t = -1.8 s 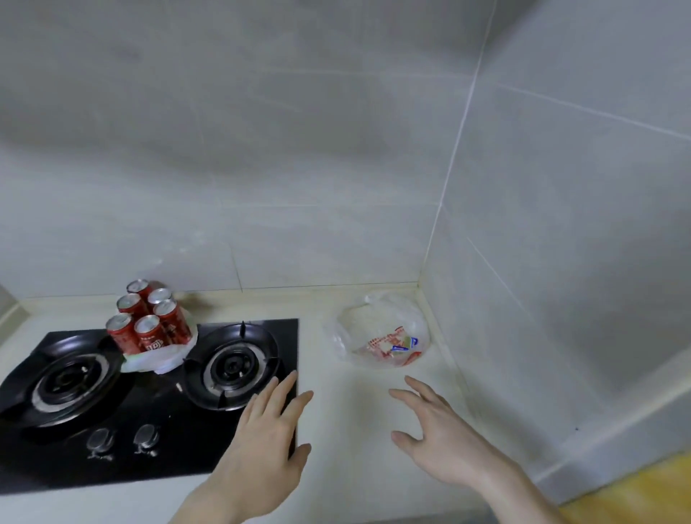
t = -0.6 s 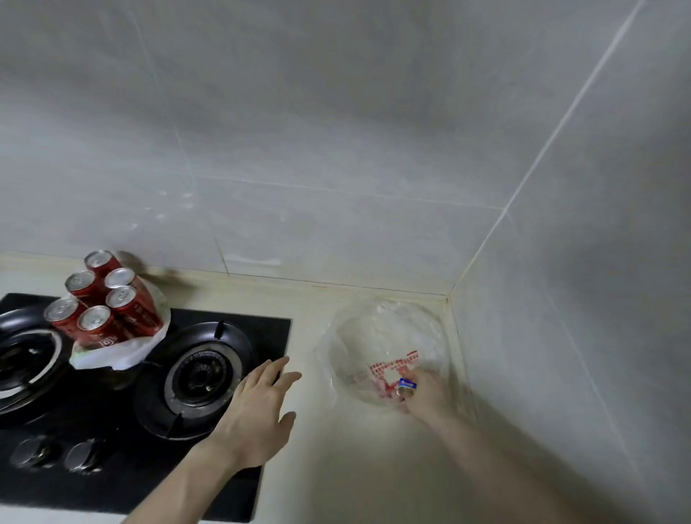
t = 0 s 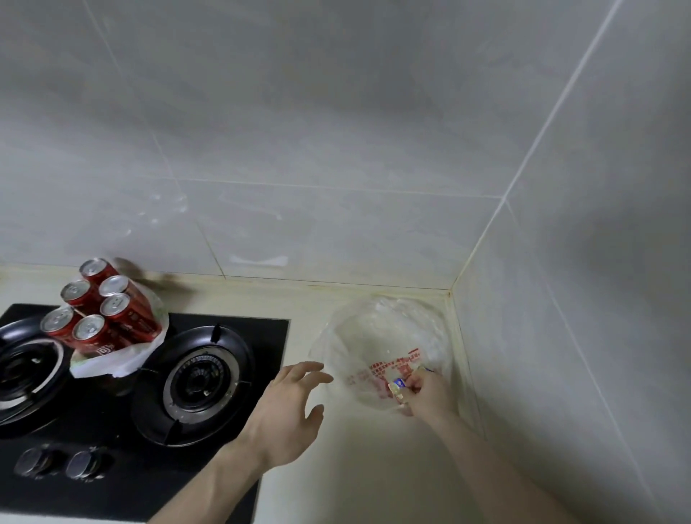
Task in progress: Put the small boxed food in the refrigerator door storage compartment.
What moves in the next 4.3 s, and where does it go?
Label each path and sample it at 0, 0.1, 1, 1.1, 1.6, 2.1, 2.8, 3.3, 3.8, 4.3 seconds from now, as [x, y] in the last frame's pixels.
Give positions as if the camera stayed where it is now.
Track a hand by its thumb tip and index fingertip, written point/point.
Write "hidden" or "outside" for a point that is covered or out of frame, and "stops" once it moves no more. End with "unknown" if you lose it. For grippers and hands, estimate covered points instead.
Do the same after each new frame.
small butter pack with blue and gold lid: [396, 388] [391, 375] [317, 380] [317, 379] [319, 383] [326, 419] outside hidden hidden hidden
small butter pack with blue and gold lid: hidden hidden [420, 378] [419, 378] [411, 381] [400, 445] outside hidden hidden hidden
left hand: [321, 404]/[333, 375] [333, 399]/[342, 370] [309, 378]/[314, 381] [308, 377]/[313, 380] [309, 379]/[315, 383] [317, 415]/[323, 424] outside unknown
right hand: [401, 390]/[407, 390] [397, 379]/[401, 378] [419, 386]/[421, 367] [420, 385]/[421, 369] [388, 384]/[407, 371] [385, 461]/[403, 434] outside unknown

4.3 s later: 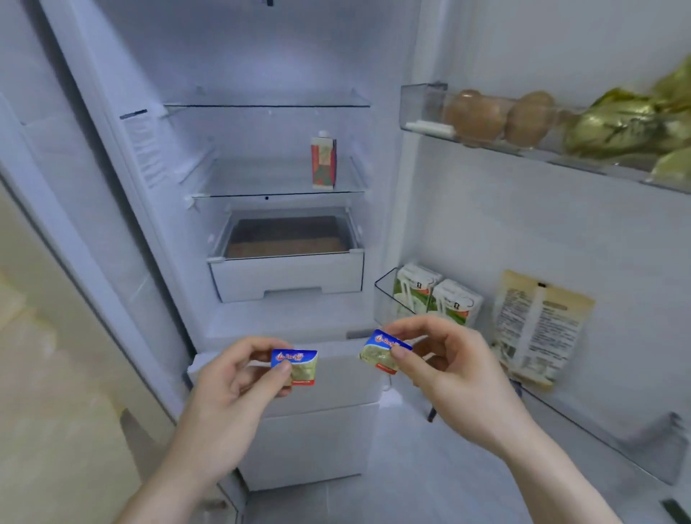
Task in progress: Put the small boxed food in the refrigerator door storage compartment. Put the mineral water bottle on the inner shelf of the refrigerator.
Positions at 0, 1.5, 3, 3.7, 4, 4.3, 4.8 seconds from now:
small butter pack with blue and gold lid: [295, 365] [501, 356] [479, 369] [479, 369] [479, 369] [479, 369] hidden
small butter pack with blue and gold lid: [383, 351] [522, 391] [515, 398] [515, 398] [515, 398] [515, 398] hidden
left hand: [288, 367]/[292, 354] [498, 321]/[507, 324] [474, 345]/[464, 351] [437, 465]/[459, 447] outside outside unknown
right hand: [392, 346]/[384, 333] [540, 395]/[527, 379] [565, 388]/[542, 375] [546, 506]/[539, 463] outside outside unknown

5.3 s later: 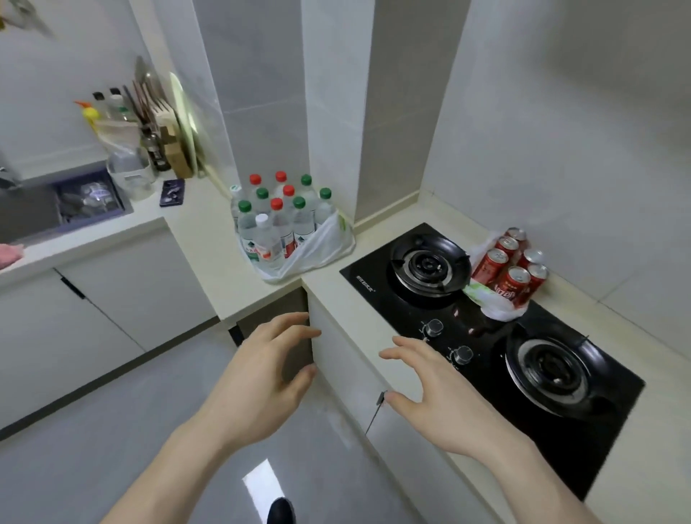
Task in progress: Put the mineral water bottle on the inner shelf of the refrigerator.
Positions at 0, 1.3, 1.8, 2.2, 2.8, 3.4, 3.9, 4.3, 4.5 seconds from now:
water bottle with green cap and green label: [249, 233] [249, 233] [249, 231] [237, 205] [324, 297] outside hidden hidden hidden
water bottle with white cap and red label: [268, 245] [268, 245] [267, 243] [267, 237] [347, 383] outside hidden hidden hidden
left hand: [317, 363]/[323, 332] [245, 210]/[253, 198] [240, 215]/[248, 204] [228, 185]/[236, 172] [315, 279]/[327, 266] outside unknown
right hand: [386, 391]/[379, 352] [260, 220]/[266, 204] [250, 216]/[262, 213] [256, 209]/[262, 202] [330, 353]/[342, 341] unknown

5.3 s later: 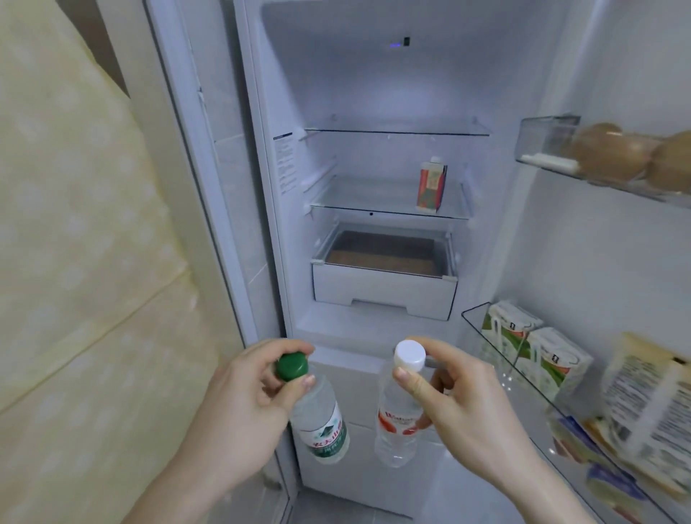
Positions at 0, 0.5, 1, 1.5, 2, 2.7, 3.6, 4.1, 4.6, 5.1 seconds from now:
water bottle with green cap and green label: [316, 414] [327, 281] [333, 162] [343, 87] [352, 97] [379, 101] [413, 109] [424, 108] [431, 111] [429, 114]
water bottle with white cap and red label: [401, 407] [387, 283] [404, 169] [411, 102] [407, 92] [420, 103] [441, 107] [452, 106] [454, 105] [457, 111]
left hand: [311, 379]/[315, 354] [318, 234]/[322, 216] [313, 117]/[313, 92] [314, 63]/[311, 42] [331, 78]/[331, 60] [368, 90]/[371, 81] [404, 112]/[411, 106] [429, 100]/[427, 103] [429, 103]/[436, 102] [398, 113]/[415, 102]
right hand: [397, 374]/[395, 359] [399, 240]/[397, 233] [421, 136]/[423, 129] [420, 82]/[428, 68] [405, 81]/[411, 62] [423, 97]/[426, 90] [446, 108]/[452, 105] [454, 107]/[460, 105] [452, 104]/[461, 100] [450, 109]/[444, 94]

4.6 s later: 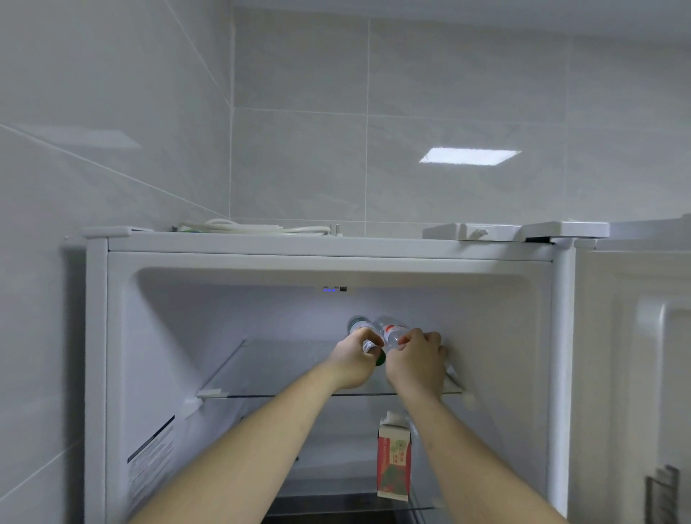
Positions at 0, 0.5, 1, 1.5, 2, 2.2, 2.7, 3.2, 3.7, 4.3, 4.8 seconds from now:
left hand: [375, 347]/[382, 344] [340, 364]/[359, 347] outside outside unknown
right hand: [401, 346]/[407, 338] [411, 366]/[401, 349] outside outside unknown

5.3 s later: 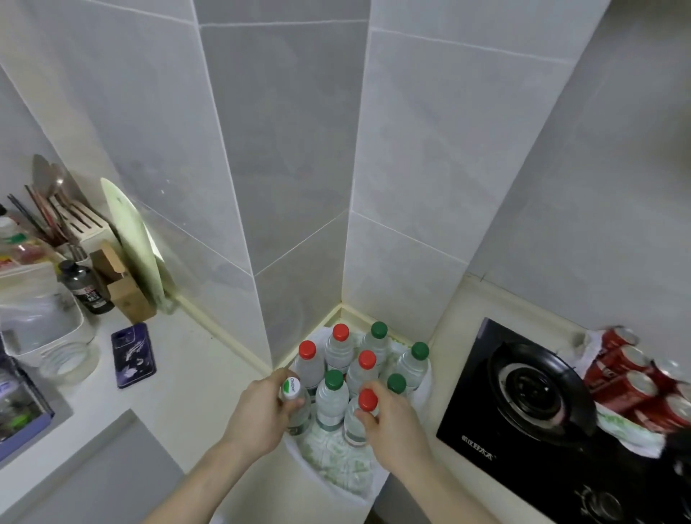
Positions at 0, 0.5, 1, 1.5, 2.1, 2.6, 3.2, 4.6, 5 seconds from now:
water bottle with white-and-green cap and dark green label: [296, 406] [289, 407] [385, 432] outside outside hidden hidden hidden hidden
water bottle with red cap and red-green label: [361, 418] [378, 427] [463, 482] outside hidden hidden hidden hidden hidden
left hand: [298, 400]/[295, 393] [292, 403]/[292, 386] [416, 436]/[418, 417] outside unknown
right hand: [357, 411]/[362, 406] [378, 425]/[379, 408] [495, 485]/[503, 454] outside unknown

